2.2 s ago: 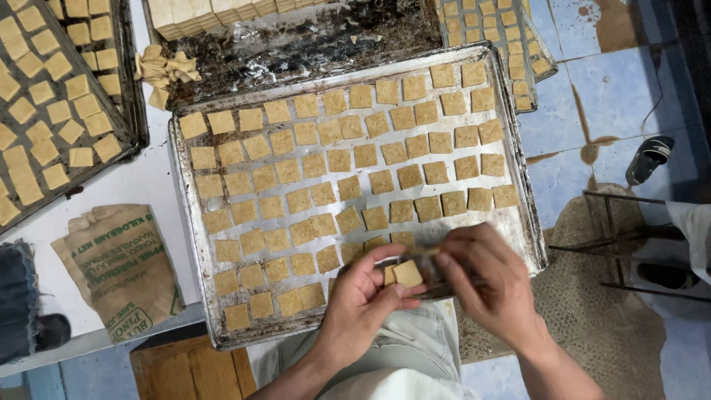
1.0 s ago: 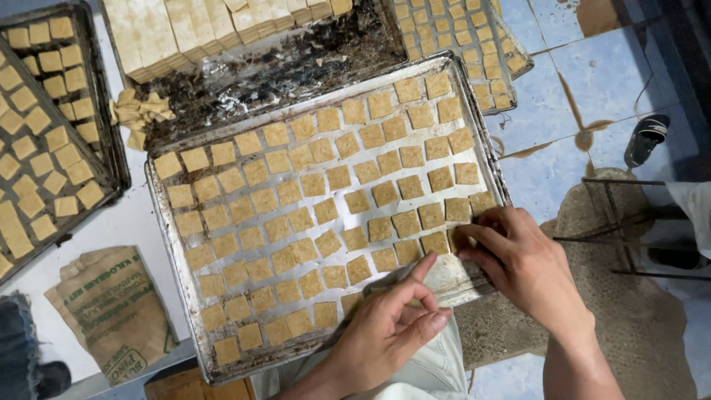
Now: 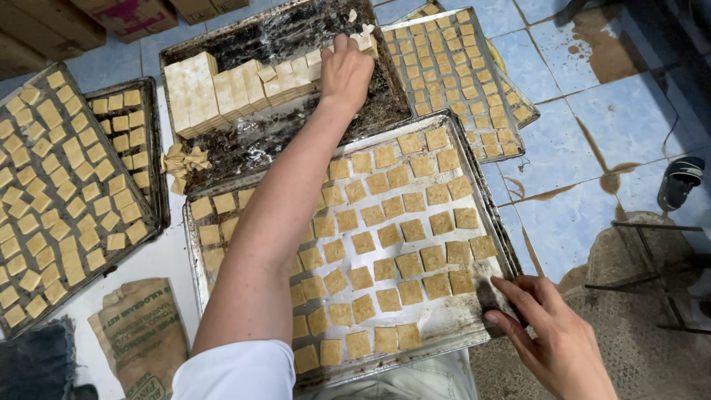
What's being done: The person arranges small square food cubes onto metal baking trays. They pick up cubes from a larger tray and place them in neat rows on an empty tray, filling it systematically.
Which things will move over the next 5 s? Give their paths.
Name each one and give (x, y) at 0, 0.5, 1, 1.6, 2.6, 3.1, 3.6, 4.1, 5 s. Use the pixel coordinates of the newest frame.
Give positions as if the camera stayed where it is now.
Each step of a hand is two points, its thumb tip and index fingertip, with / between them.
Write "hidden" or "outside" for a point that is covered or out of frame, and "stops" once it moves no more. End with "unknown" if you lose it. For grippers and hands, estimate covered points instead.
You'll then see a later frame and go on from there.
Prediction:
small stack of dough squares: hidden hidden hidden hidden (399, 296) (391, 329) (391, 359) (428, 359) (450, 373)
left hand: (347, 78)/(355, 74) (445, 228)/(432, 230) (384, 187)/(378, 174) (354, 84)/(325, 74) (395, 298)/(406, 266) (390, 337)/(397, 315) (381, 361)/(393, 338) (419, 364)/(432, 337) (449, 392)/(466, 360)
right hand: (487, 314)/(494, 276) (497, 306)/(512, 264) (502, 312)/(492, 283) (486, 316)/(491, 270) (434, 326)/(435, 280) (417, 341)/(411, 322) (447, 336)/(436, 319) (460, 370)/(452, 338) (524, 321)/(523, 291)

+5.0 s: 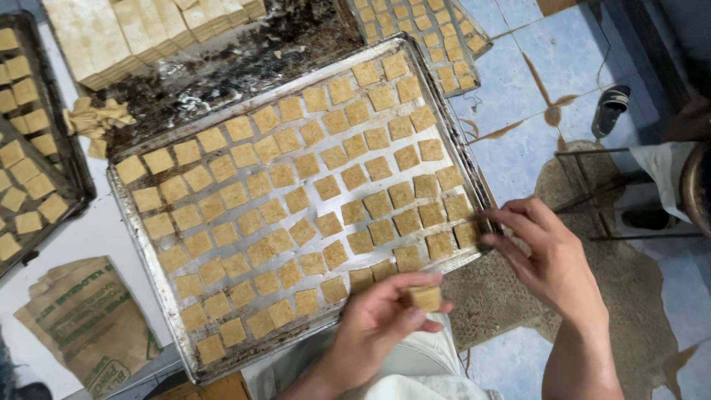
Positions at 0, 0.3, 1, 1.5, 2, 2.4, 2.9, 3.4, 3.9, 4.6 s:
silver baking tray filled with dough squares: (302, 206) (310, 203) (321, 203) (320, 211) (320, 164) outside outside outside stops
small stack of dough squares: (423, 297) (129, 291) (116, 308) (105, 310) outside (41, 275) (65, 293) (101, 302) (143, 237) (187, 234)
left hand: (424, 313)/(437, 283) (137, 300)/(117, 279) (111, 318)/(104, 293) (102, 324)/(100, 300) outside (37, 284)/(25, 268) (59, 305)/(56, 283) (95, 313)/(82, 298) (131, 258)/(134, 224) (179, 246)/(186, 213)
right hand: (488, 240)/(486, 212) (483, 212)/(483, 198) (509, 230)/(519, 229) (513, 242)/(504, 210) (545, 260)/(493, 221) (652, 152)/(620, 128) (474, 73)/(471, 59) (411, 107)/(413, 104) (457, 78)/(461, 47) (222, 235)/(218, 228)

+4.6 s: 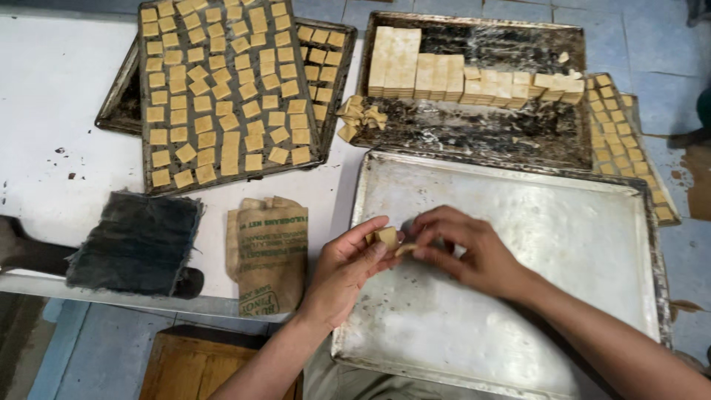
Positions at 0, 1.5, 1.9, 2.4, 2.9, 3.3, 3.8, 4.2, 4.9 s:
small stack of dough squares: (384, 238) (376, 216) (361, 209) (391, 210) hidden hidden hidden hidden hidden
dough square: (405, 249) (389, 176) stops
dough square: hidden hidden (404, 190) (415, 177) stops
dough square: hidden hidden hidden (419, 175) (443, 181) stops
left hand: (381, 245)/(388, 221) (364, 212)/(380, 202) (349, 205)/(353, 206) (387, 216)/(382, 204) (407, 188)/(396, 163) (397, 189)/(398, 166) (415, 217)/(412, 187) (419, 240)/(415, 213) (444, 197)/(439, 162)
right hand: (421, 256)/(423, 249) (386, 228)/(376, 211) (406, 189)/(404, 175) (416, 203)/(418, 185) (448, 186)/(449, 177) (470, 202)/(471, 178) (521, 117)/(536, 106) (509, 90)/(518, 103) (472, 184)/(459, 165)

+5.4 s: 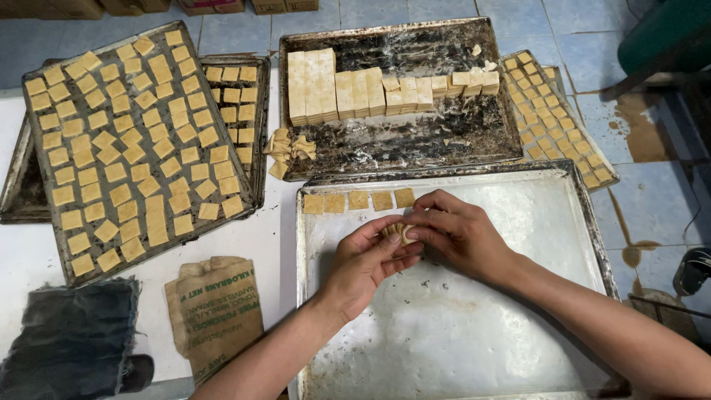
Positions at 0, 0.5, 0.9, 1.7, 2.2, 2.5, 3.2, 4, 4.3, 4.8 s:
small stack of dough squares: (398, 232) (405, 244) (403, 255) (414, 243) (433, 236) (430, 233) (445, 235) (477, 245) (469, 240) (492, 239)
dough square: hidden hidden hidden hidden hidden (456, 244) (479, 195) stops
dough square: hidden hidden hidden hidden hidden hidden hidden hidden (527, 201) (547, 193)
left hand: (394, 235)/(404, 220) (393, 235)/(407, 231) (396, 237)/(409, 236) (411, 242)/(416, 229) (429, 239)/(431, 216) (428, 235)/(431, 218) (441, 236)/(447, 221) (467, 237)/(473, 226) (462, 233)/(463, 234) (479, 233)/(482, 238)
right hand: (415, 238)/(407, 221) (419, 245)/(409, 229) (423, 261)/(417, 254) (453, 217)/(452, 202) (451, 245)/(439, 223) (463, 252)/(460, 242) (497, 211)/(494, 198) (497, 252)/(497, 242) (523, 201)/(521, 193) (545, 201)/(545, 193)

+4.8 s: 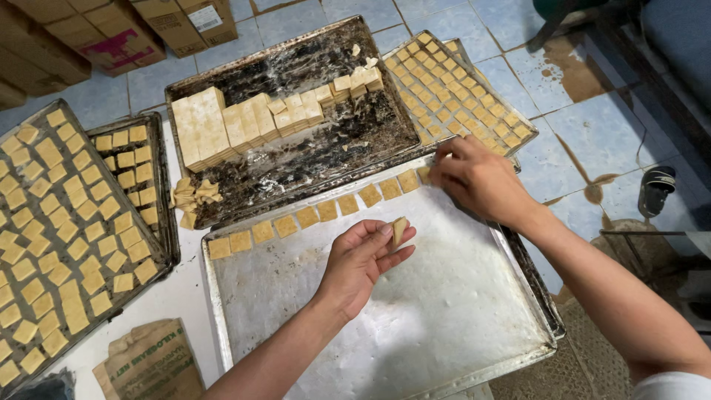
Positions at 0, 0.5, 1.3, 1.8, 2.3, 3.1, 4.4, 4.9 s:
small stack of dough squares: (399, 231) (420, 220) hidden hidden hidden hidden hidden hidden
small stack of dough squares: hidden hidden hidden hidden hidden (365, 200) (259, 347) (234, 322)
left hand: (385, 229)/(390, 233) (411, 217)/(414, 220) (435, 255)/(441, 254) (323, 147)/(311, 131) (311, 99)/(298, 92) (355, 207)/(361, 181) (245, 352)/(258, 331) (221, 331)/(235, 309)
right hand: (434, 182)/(433, 174) (459, 174)/(461, 171) (465, 204)/(466, 180) (473, 226)/(477, 197) (514, 286)/(509, 254) (503, 303)/(492, 250) (235, 270)/(231, 257) (255, 277)/(253, 262)

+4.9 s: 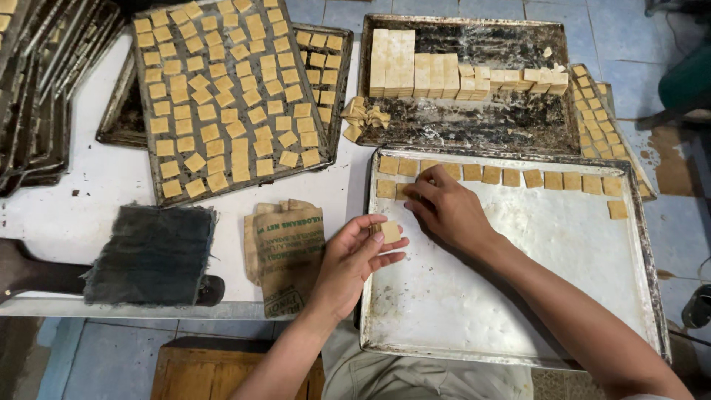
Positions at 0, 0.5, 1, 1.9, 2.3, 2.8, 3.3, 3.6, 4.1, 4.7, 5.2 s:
small stack of dough squares: (387, 232) (401, 226) (404, 234) (428, 228) (439, 226) (469, 232) hidden hidden hidden hidden hidden
left hand: (379, 234)/(386, 223) (387, 222)/(398, 216) (399, 232)/(402, 223) (421, 227)/(423, 222) (437, 231)/(433, 226) (466, 241)/(460, 230) (490, 246)/(488, 246) (505, 252)/(506, 250) (472, 155)/(469, 138) (460, 94)/(458, 91) (489, 153)/(488, 145)
right hand: (408, 205)/(409, 192) (415, 233)/(409, 219) (429, 194)/(430, 189) (468, 218)/(462, 207) (468, 206)/(469, 200) (489, 233)/(485, 217) (511, 208)/(509, 202) (529, 224)/(527, 210) (546, 244)/(541, 229) (561, 296)/(553, 278) (562, 272)/(554, 246)

